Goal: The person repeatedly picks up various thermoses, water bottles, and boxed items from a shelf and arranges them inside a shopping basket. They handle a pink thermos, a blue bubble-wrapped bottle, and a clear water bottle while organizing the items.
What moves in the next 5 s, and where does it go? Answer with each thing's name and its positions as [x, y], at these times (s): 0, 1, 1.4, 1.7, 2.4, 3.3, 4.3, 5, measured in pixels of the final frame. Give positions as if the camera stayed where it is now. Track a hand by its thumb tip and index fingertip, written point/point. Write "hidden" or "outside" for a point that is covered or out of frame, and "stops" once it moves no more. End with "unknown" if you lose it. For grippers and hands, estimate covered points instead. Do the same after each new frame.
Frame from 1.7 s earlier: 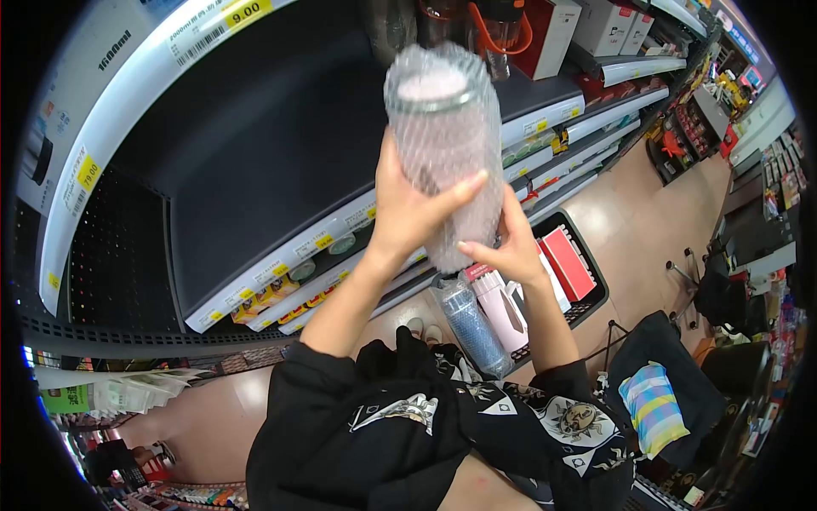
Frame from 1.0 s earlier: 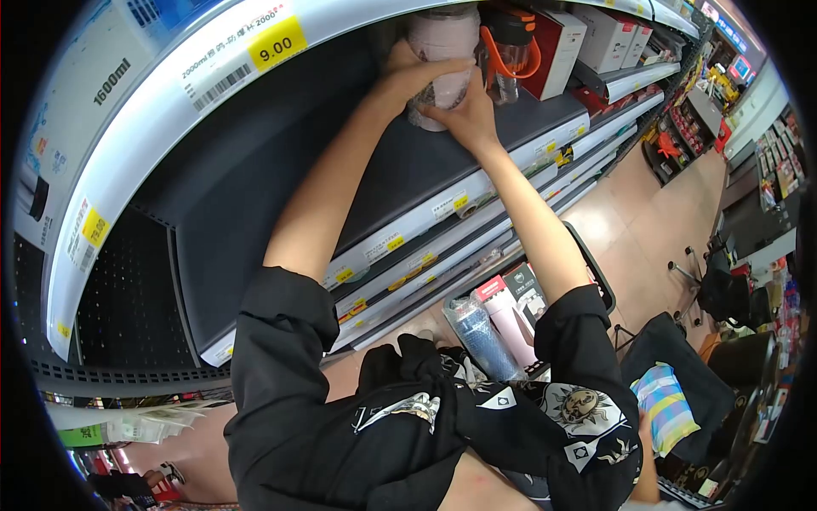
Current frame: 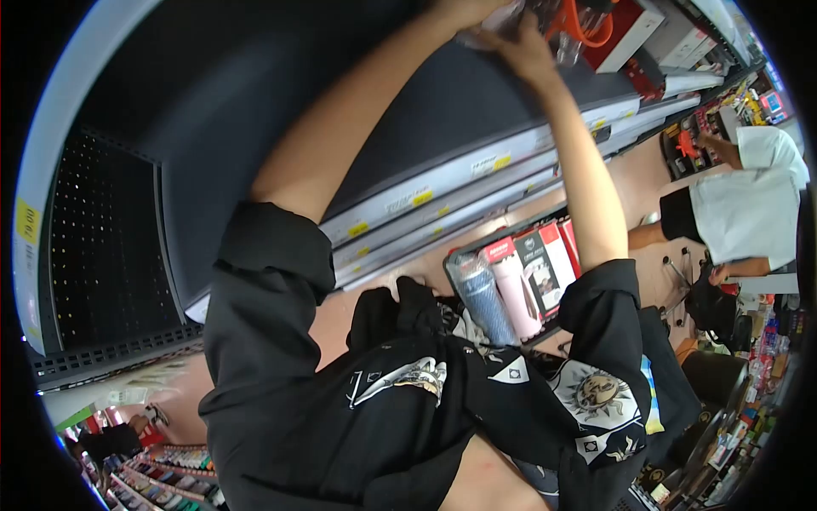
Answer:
pink bubble-wrapped thermos: [498, 20] hidden hidden [483, 40] stops
pink thermos with silver rim: [516, 296] [514, 288] [538, 287] [569, 255] [556, 39] [535, 8] [522, 57] [522, 57]
left hand: outside [502, 276]/[501, 253] [523, 291]/[502, 241] [554, 316]/[546, 227] [566, 96]/[530, 19] [539, 45]/outside [528, 185]/[527, 150] [458, 297]/[452, 275]
right hand: [481, 35]/[519, 12] [509, 316]/[534, 287] [524, 312]/[549, 285] [536, 303]/[559, 253] [505, 87]/[573, 42] [504, 38]/[569, 12] [574, 178]/[585, 157] [481, 339]/[512, 306]

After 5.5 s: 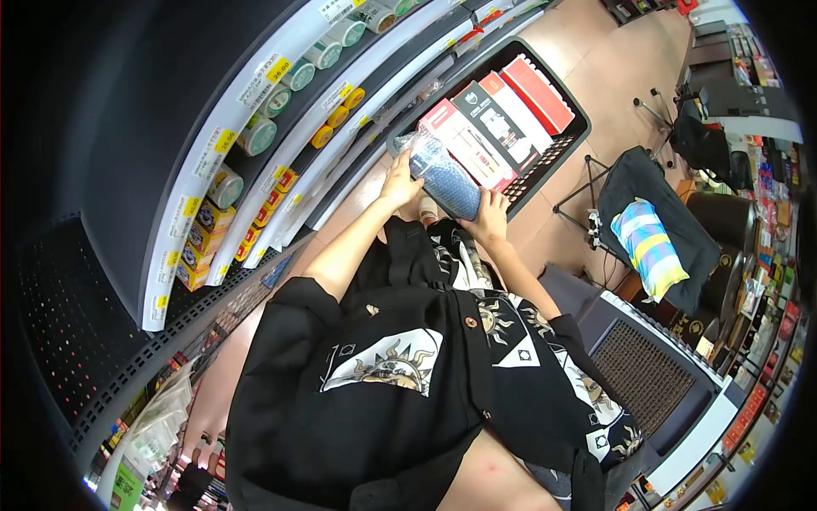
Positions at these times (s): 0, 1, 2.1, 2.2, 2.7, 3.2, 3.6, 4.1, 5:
blue bubble-wrapped bottle: [443, 178] [465, 160] [438, 156] [432, 149] [389, 142] [425, 151] [437, 159] [427, 45] [260, 216]
left hand: [423, 179]/[405, 148] [442, 140]/[471, 123] [479, 176]/[438, 122] [474, 173]/[431, 117] [362, 160]/[393, 105] [349, 99]/[407, 84] [363, 94]/[414, 80] [502, 62]/[428, 4] [218, 250]/[222, 168]
right hand: [463, 222]/[484, 187] [513, 200]/[475, 190] [492, 241]/[461, 170] [492, 234]/[459, 161] [506, 238]/[451, 146] [476, 246]/[483, 140] [560, 221]/[514, 141] [446, 169]/[510, 68] [349, 280]/[280, 192]

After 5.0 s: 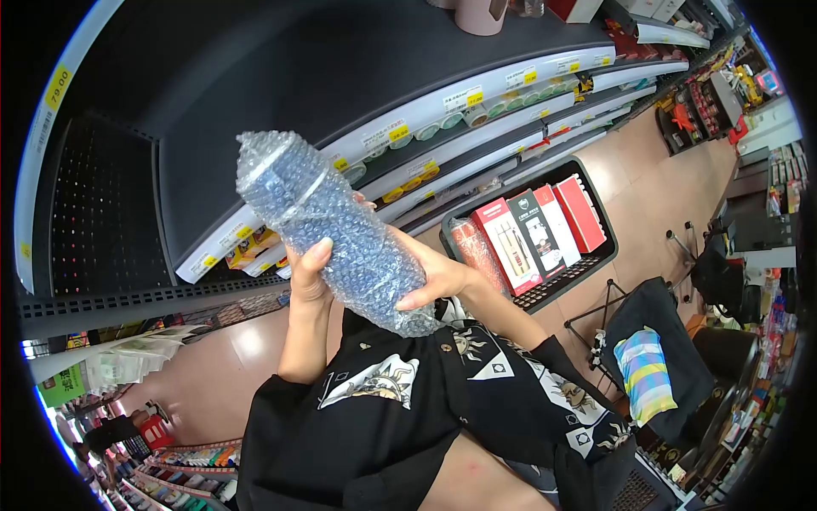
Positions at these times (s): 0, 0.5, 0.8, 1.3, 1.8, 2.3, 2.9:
blue bubble-wrapped bottle: [342, 236] [319, 253] [346, 247] [400, 231] [389, 233] [407, 58] outside
left hand: [325, 244]/[339, 187] [318, 265]/[297, 205] [350, 256]/[327, 196] [420, 242]/[388, 180] [418, 249]/[386, 185] [437, 38]/outside outside
right hand: [403, 309]/[367, 225] [395, 319]/[370, 233] [402, 317]/[388, 227] [434, 317]/[439, 223] [431, 314]/[433, 225] [413, 158]/[430, 63] [348, 4]/outside

